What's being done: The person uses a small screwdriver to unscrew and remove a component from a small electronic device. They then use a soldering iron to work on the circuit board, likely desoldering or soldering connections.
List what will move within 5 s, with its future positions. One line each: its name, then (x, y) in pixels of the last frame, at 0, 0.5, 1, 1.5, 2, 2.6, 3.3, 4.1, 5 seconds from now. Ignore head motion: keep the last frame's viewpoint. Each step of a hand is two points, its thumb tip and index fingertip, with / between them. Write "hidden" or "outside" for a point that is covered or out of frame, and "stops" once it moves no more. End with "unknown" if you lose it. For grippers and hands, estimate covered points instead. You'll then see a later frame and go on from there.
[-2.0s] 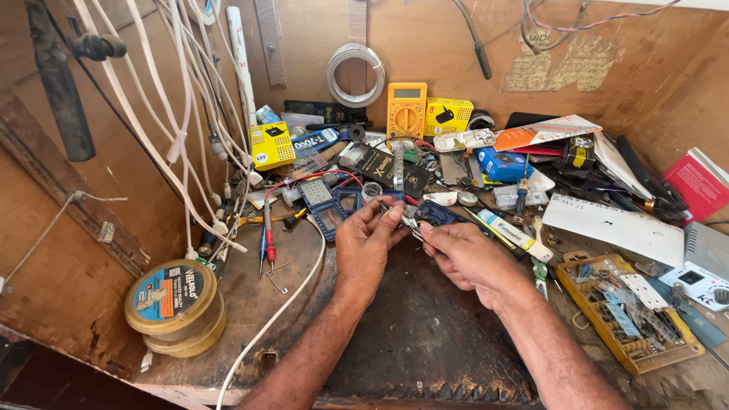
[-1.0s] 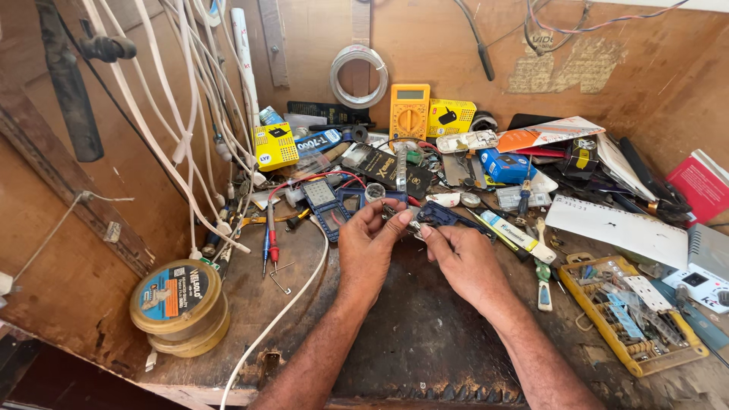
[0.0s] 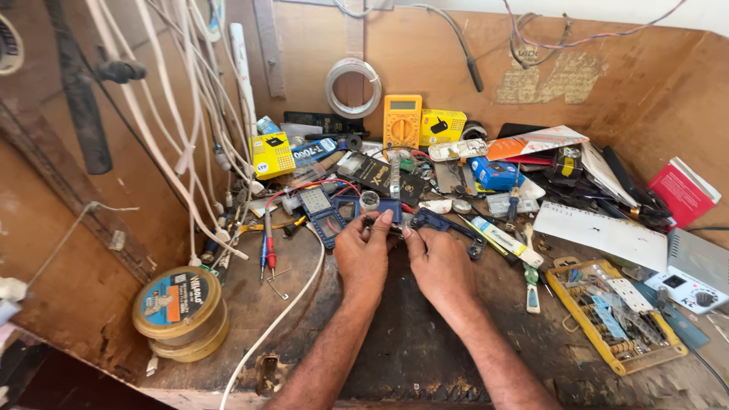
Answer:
yellow and black screwdriver: (485, 237) (485, 237) (485, 237) (485, 237) (485, 237) (474, 229) (511, 214) (422, 255) (418, 252)
right hand: (408, 229)/(416, 248) (404, 231)/(415, 246) (406, 230)/(411, 257) (400, 226)/(405, 251) (434, 241)/(444, 260) (488, 254)/(498, 243) (523, 227)/(507, 213) (413, 254)/(418, 248) (409, 254)/(416, 253)

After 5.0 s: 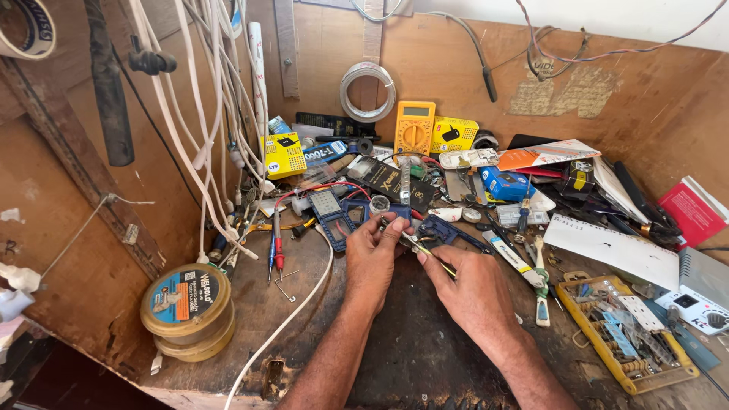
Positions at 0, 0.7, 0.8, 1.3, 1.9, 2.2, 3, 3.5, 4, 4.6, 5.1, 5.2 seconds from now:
yellow and black screwdriver: (434, 257) (429, 259) (421, 250) (419, 246) (432, 259) (427, 258) (429, 256) (436, 256) (425, 256) (428, 256) stops
right hand: (424, 259)/(429, 258) (419, 252)/(424, 258) (417, 252)/(425, 260) (415, 253)/(428, 267) (418, 254)/(425, 258) (415, 250)/(423, 262) (418, 250)/(425, 262) (423, 252)/(429, 266) (415, 247)/(427, 266) (416, 250)/(427, 265) stops

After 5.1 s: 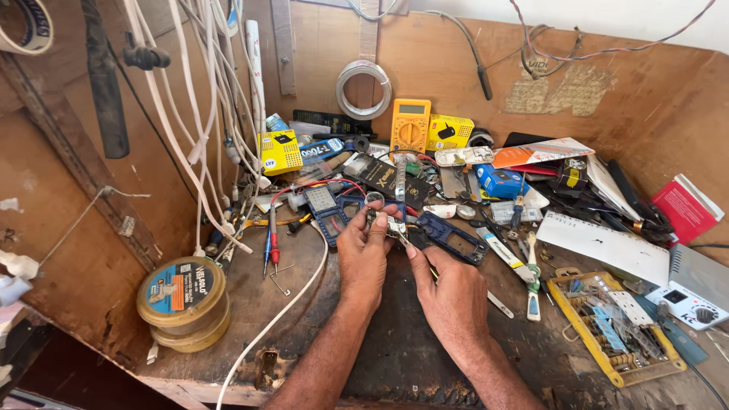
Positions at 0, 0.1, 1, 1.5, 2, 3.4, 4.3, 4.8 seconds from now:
yellow and black screwdriver: (421, 257) (422, 259) (409, 239) (409, 240) (409, 239) (406, 241) (414, 252) (411, 244)

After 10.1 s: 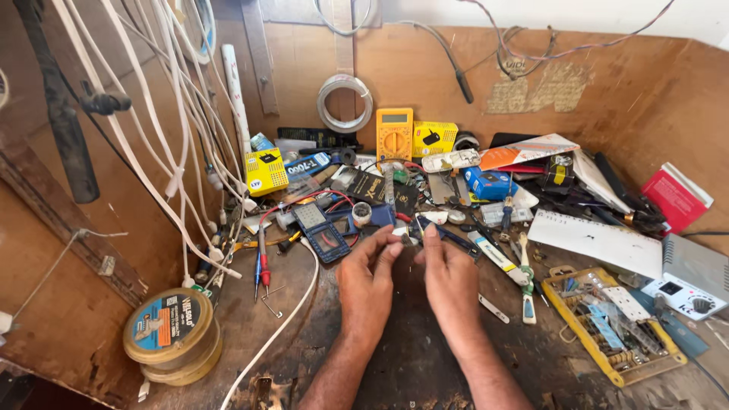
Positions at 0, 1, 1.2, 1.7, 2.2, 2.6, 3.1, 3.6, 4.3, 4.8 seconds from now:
small phone circuit board: (400, 233) (395, 249) (390, 247) (389, 247) (392, 251) stops
yellow and black screwdriver: (420, 228) (420, 236) (416, 246) (425, 263) (427, 264) (425, 266) stops
left hand: (393, 246)/(392, 238) (386, 245)/(384, 234) (383, 242)/(386, 227) (377, 239)/(383, 231) (381, 240)/(383, 230) stops
right hand: (428, 231)/(420, 259) (421, 250)/(413, 270) (423, 255)/(423, 253) (417, 257)/(420, 248) (415, 260)/(421, 252) stops

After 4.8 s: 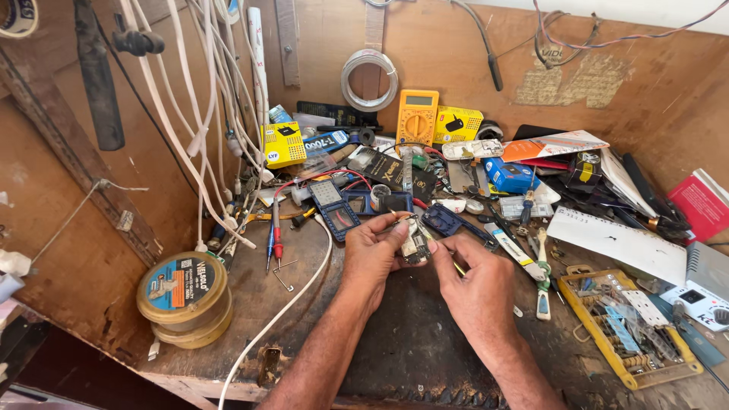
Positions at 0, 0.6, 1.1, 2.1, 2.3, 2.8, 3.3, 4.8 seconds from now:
small phone circuit board: (415, 240) (414, 236) (415, 237) (415, 222) (412, 223) (419, 227) (417, 237) (423, 239)
yellow and black screwdriver: (450, 259) (466, 218) (446, 231) (424, 250) (435, 240) (447, 227) (445, 232) (446, 236)
left hand: (406, 222)/(413, 214) (401, 220)/(410, 213) (414, 234)/(419, 217) (408, 230)/(408, 208) (409, 231)/(410, 209) (421, 233)/(424, 212) (418, 235)/(422, 218) (410, 227)/(420, 224)
right hand: (434, 247)/(437, 248) (463, 233)/(460, 239) (422, 235)/(433, 239) (416, 246)/(417, 228) (415, 241)/(423, 230) (424, 231)/(427, 232) (425, 237)/(427, 233) (426, 241)/(435, 232)

